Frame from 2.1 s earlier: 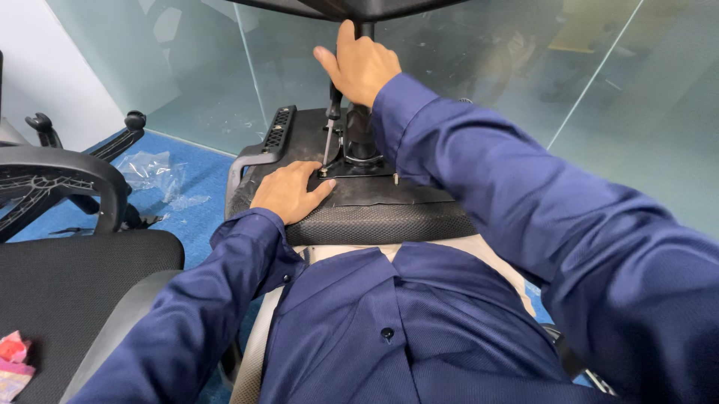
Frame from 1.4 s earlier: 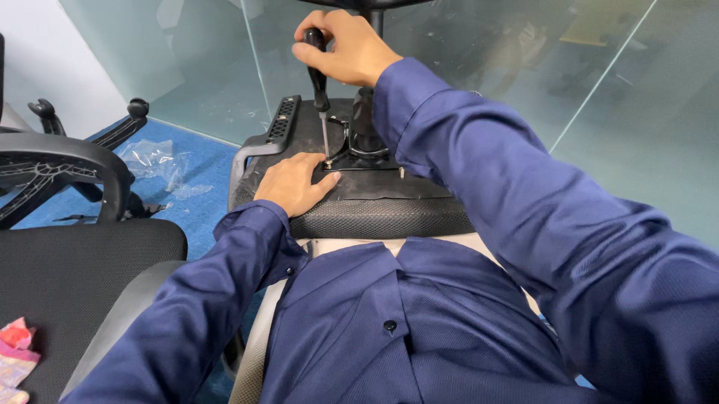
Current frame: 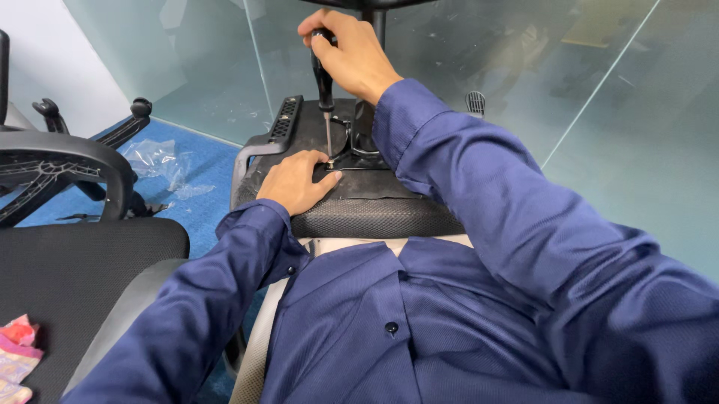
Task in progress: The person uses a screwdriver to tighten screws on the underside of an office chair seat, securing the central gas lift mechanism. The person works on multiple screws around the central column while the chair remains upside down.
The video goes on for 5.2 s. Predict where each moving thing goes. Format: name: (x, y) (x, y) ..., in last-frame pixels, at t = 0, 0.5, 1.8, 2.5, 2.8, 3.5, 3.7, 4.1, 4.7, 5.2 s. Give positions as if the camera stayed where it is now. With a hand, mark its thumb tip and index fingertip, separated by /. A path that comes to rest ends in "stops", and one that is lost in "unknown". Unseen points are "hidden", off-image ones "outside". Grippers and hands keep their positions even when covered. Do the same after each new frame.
right hand: (316, 39)/(304, 33) (298, 53)/(286, 32) (310, 49)/(314, 41) (304, 53)/(301, 38) (299, 47)/(297, 43) (309, 47)/(312, 29) (314, 51)/(300, 35) (310, 47)/(316, 27) (316, 47)/(319, 25) (315, 50)/(319, 29)

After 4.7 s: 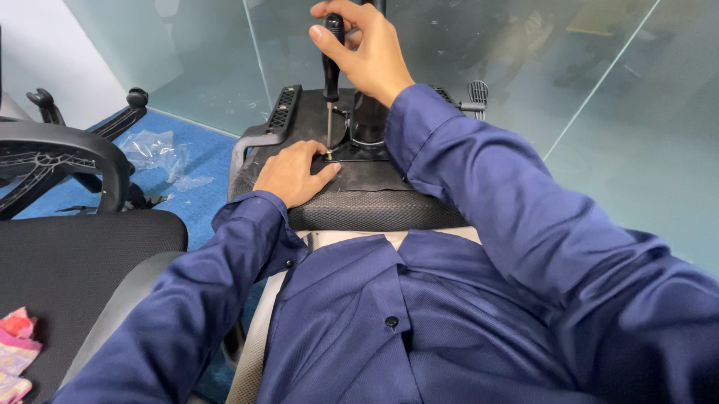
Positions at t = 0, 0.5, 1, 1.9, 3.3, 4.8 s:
black-handled screwdriver: (331, 90) (330, 89) (324, 92) (335, 96) (401, 119) (425, 137)
right hand: (316, 32)/(318, 9) (315, 35)/(318, 13) (307, 38)/(305, 25) (322, 64)/(327, 21) (428, 86)/(446, 71) (429, 154)/(436, 134)

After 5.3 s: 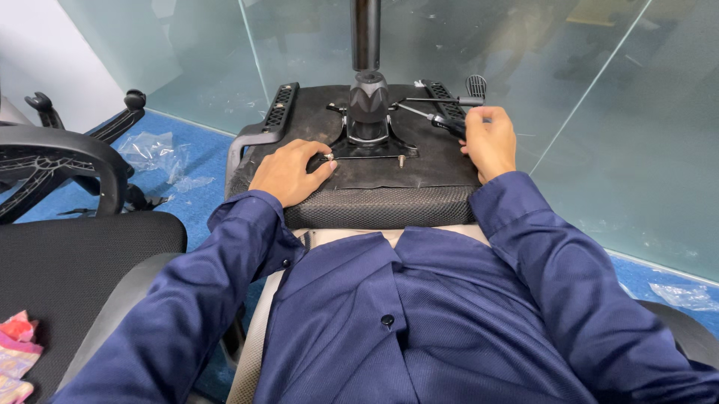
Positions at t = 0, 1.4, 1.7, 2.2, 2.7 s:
black-handled screwdriver: (439, 121) (394, 143) (386, 144) stops
small silver screw: (401, 160) (401, 160) (400, 161) (399, 146) (389, 137)
right hand: (470, 114)/(471, 115) (415, 164)/(401, 145) (406, 167)/(401, 157) (405, 148)/(408, 136) (397, 138)/(401, 129)

